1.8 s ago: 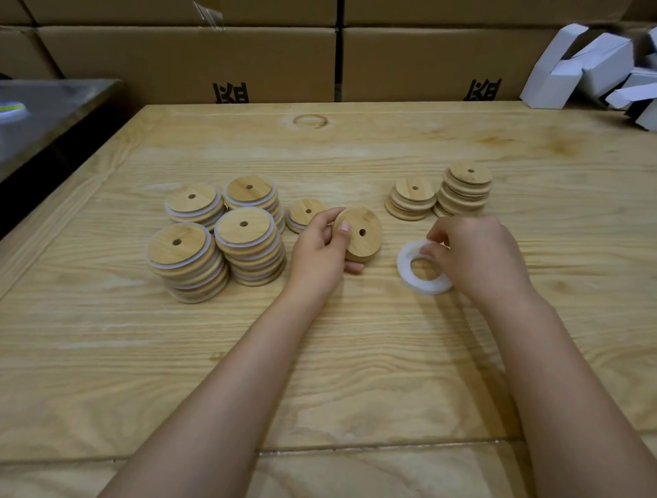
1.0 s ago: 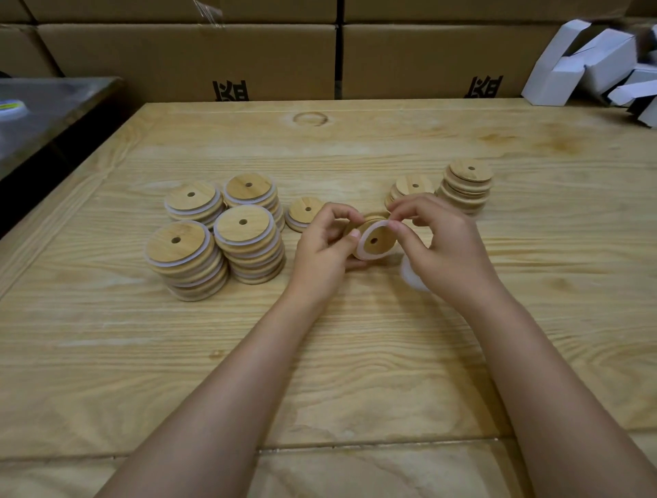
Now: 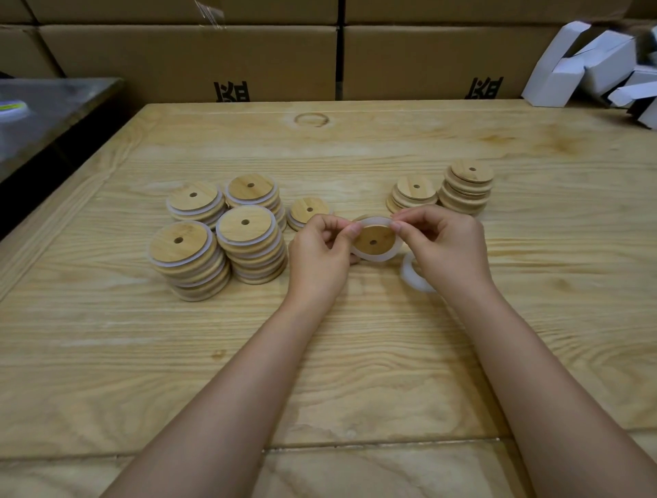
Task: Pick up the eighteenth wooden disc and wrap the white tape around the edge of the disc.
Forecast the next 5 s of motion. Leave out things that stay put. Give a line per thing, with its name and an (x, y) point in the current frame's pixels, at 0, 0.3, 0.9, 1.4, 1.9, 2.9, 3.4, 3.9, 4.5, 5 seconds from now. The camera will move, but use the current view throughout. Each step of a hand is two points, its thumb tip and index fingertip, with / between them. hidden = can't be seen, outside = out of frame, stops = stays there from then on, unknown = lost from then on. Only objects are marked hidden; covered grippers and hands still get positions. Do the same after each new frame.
wooden disc with hole: (374, 239) (372, 239) (371, 238) (374, 233) (378, 232) (360, 222) (374, 228) (364, 233) (353, 230) (361, 238)
white silicone ring: (375, 239) (373, 238) (372, 240) (375, 235) (379, 233) (361, 224) (374, 228) (363, 234) (354, 232) (361, 239)
left hand: (356, 224)/(353, 229) (348, 224)/(350, 229) (347, 225)/(349, 229) (348, 227)/(349, 231) (354, 233)/(353, 231) (344, 224)/(347, 208) (365, 228)/(366, 223) (359, 220)/(364, 214) (347, 216)/(352, 207) (357, 220)/(358, 217)
right hand: (392, 220)/(390, 221) (391, 220)/(389, 222) (390, 220)/(388, 220) (396, 219)/(396, 219) (402, 218)/(400, 220) (388, 219)/(390, 219) (398, 214)/(401, 213) (383, 220)/(387, 219) (375, 223)/(379, 224) (377, 222)/(382, 221)

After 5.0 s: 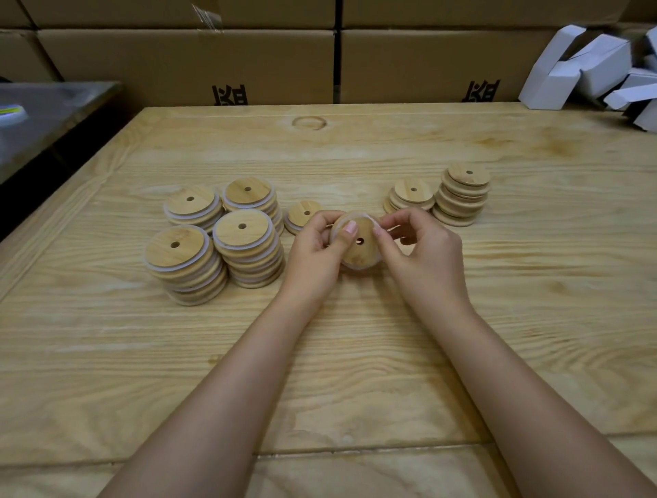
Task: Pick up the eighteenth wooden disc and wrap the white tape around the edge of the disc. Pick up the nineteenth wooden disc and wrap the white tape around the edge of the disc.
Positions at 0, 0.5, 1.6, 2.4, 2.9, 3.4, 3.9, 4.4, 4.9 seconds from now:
wooden disc with hole: (358, 241) (348, 234) (348, 230) (350, 231) (355, 233) (378, 204) (312, 208) (305, 209) (305, 209)
white silicone ring: (358, 242) (349, 237) (349, 231) (351, 232) (355, 235) (378, 205) (312, 209) (305, 210) (305, 210)
left hand: (354, 224)/(355, 221) (342, 222)/(345, 210) (341, 220)/(341, 213) (342, 218)/(346, 210) (336, 219)/(346, 206) (348, 241)/(368, 233) (369, 263)/(374, 252) (368, 260)/(373, 255) (374, 257)/(380, 249)
right hand: (374, 226)/(379, 224) (373, 227)/(377, 229) (374, 226)/(377, 229) (380, 219)/(376, 216) (345, 262)/(367, 202) (358, 222)/(393, 185) (298, 225)/(322, 188) (296, 228)/(316, 190) (402, 200)/(413, 170)

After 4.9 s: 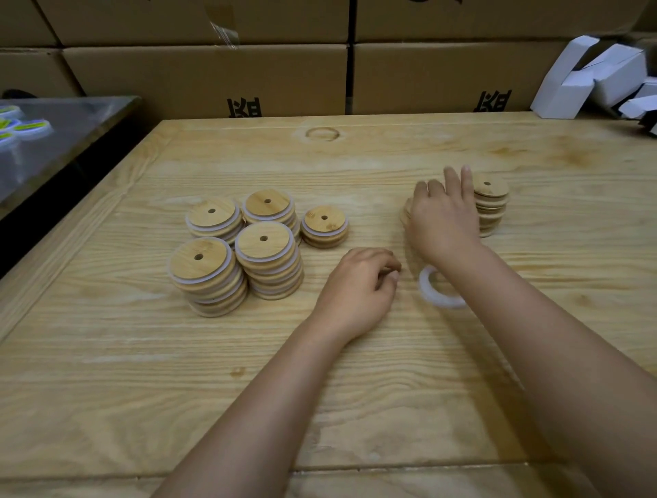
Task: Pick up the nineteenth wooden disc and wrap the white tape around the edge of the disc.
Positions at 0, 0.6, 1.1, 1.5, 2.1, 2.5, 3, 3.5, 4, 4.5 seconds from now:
wooden disc with hole: (423, 206) (413, 207) (373, 237) (373, 237) (382, 247) (382, 248) (383, 250) (395, 250) (403, 255) (400, 254)
white silicone ring: (443, 284) (443, 284) (443, 284) (443, 284) (444, 283) (443, 280) (442, 283) (408, 261) (407, 259) (401, 256)
left hand: (393, 268)/(399, 261) (371, 238)/(384, 235) (366, 230)/(362, 213) (366, 237)/(361, 209) (375, 245)/(374, 219) (375, 244)/(375, 220) (376, 245)/(377, 220) (382, 245)/(395, 218) (384, 249)/(388, 247) (386, 247)/(387, 247)
right hand: (420, 211)/(430, 181) (423, 214)/(420, 207) (389, 264)/(377, 241) (443, 259)/(421, 237) (453, 257)/(441, 251) (458, 262)/(447, 257) (446, 260)/(436, 253) (419, 243)/(414, 238) (411, 239)/(410, 237) (411, 239)/(408, 237)

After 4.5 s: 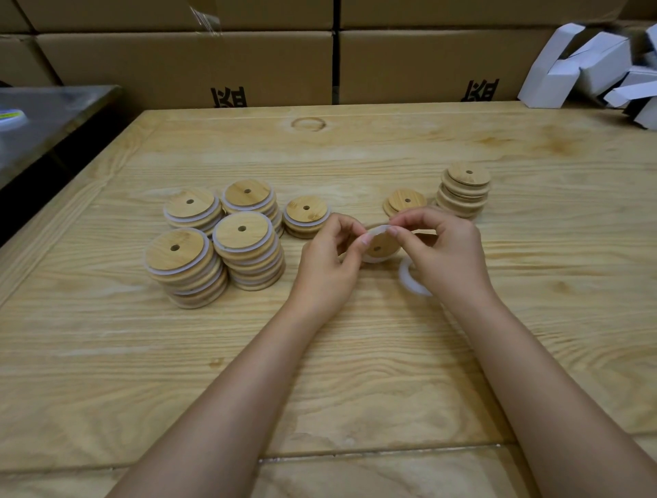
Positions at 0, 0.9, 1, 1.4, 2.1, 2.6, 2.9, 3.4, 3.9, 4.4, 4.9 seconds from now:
wooden disc with hole: (379, 242) (376, 244) (377, 242) (377, 243) (378, 242) (372, 244) (365, 235) (360, 229) (382, 252) (364, 239) (353, 235)
white silicone ring: (379, 244) (376, 245) (377, 242) (378, 245) (378, 247) (374, 247) (366, 238) (360, 231) (382, 252) (365, 243) (355, 238)
left hand: (366, 236)/(366, 236) (357, 234)/(358, 235) (361, 229)/(356, 235) (359, 231)/(356, 235) (354, 236)/(352, 231) (360, 236)/(367, 228) (353, 229)/(361, 224) (342, 225)/(353, 219) (376, 238)/(380, 242) (363, 231)/(367, 215) (348, 228)/(355, 213)
right hand: (391, 227)/(388, 226) (390, 228)/(387, 228) (392, 227)/(389, 227) (394, 225)/(391, 226) (393, 224)/(392, 223) (385, 227)/(388, 222) (389, 222)/(391, 224) (386, 222)/(386, 224) (384, 224)/(384, 223) (379, 227)/(382, 225) (374, 225)/(377, 227)

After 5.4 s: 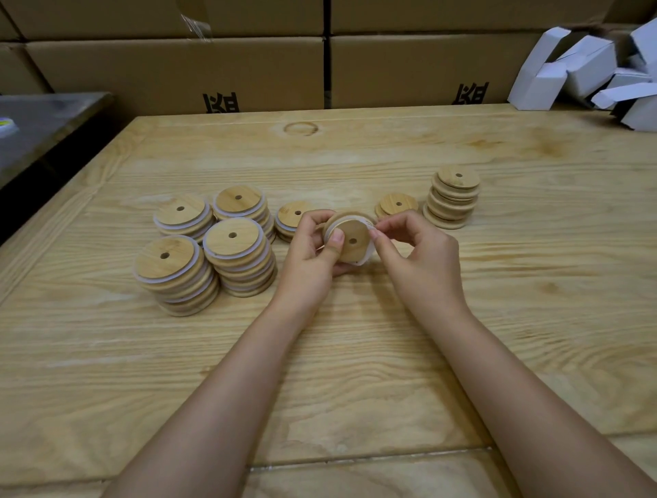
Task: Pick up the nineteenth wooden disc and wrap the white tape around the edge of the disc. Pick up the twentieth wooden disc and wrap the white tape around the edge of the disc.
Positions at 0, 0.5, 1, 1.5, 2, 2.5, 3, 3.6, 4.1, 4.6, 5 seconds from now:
wooden disc with hole: (350, 237) (339, 234) (356, 250) (345, 240) (337, 239) (343, 239) (340, 239) (356, 250) (336, 189) (294, 207) (293, 206)
white silicone ring: (350, 240) (341, 237) (356, 251) (346, 240) (338, 240) (343, 241) (340, 240) (356, 251) (336, 190) (294, 208) (293, 207)
wooden disc with hole: (397, 205) (397, 205) (397, 205) (397, 205) (397, 205) (397, 205) (397, 205) (397, 205) (397, 205) (397, 205) (385, 213)
left hand: (341, 229)/(339, 215) (326, 225)/(327, 211) (353, 234)/(357, 230) (342, 227)/(344, 215) (329, 226)/(333, 213) (335, 224)/(342, 215) (328, 223)/(337, 212) (330, 234)/(350, 219) (343, 256)/(368, 265) (342, 255)/(362, 270) (343, 257)/(367, 265)
right hand: (372, 229)/(374, 229) (369, 230)/(371, 232) (376, 229)/(376, 227) (368, 235)/(370, 239) (364, 237)/(367, 240) (370, 231)/(367, 223) (363, 240)/(358, 210) (335, 272)/(355, 216) (317, 199)/(345, 155) (285, 222)/(300, 176) (326, 189)/(343, 165)

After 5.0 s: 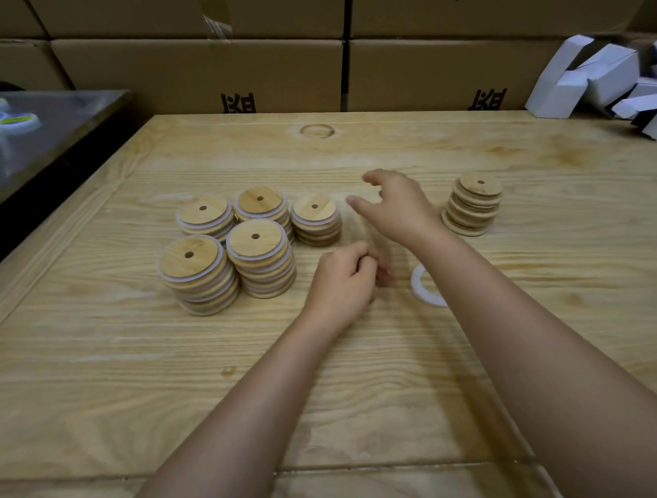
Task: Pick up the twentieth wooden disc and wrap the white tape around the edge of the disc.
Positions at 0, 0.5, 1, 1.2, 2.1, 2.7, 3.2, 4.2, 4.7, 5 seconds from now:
wooden disc with hole: (408, 219) (392, 227) (393, 238) (389, 238) (376, 248) (375, 245) (382, 247) (392, 257) stops
white silicone ring: (434, 284) (434, 284) (434, 284) (434, 284) (436, 284) (428, 271) (391, 260) stops
left hand: (364, 261)/(389, 271) (361, 261)/(388, 267) (355, 246)/(363, 233) (366, 235)/(364, 224) (368, 243)/(373, 234) (367, 246)/(373, 215) (368, 242)/(379, 219) (372, 243)/(370, 244) (369, 240)/(365, 246) (366, 241)/(363, 247)
right hand: (347, 193)/(364, 170) (395, 233)/(401, 233) (382, 248)/(386, 215) (377, 255)/(382, 210) (437, 264)/(419, 259) (432, 245)/(426, 246) (402, 244)/(399, 243) (403, 237)/(400, 235) (410, 235)/(408, 236) (411, 235)/(409, 237)

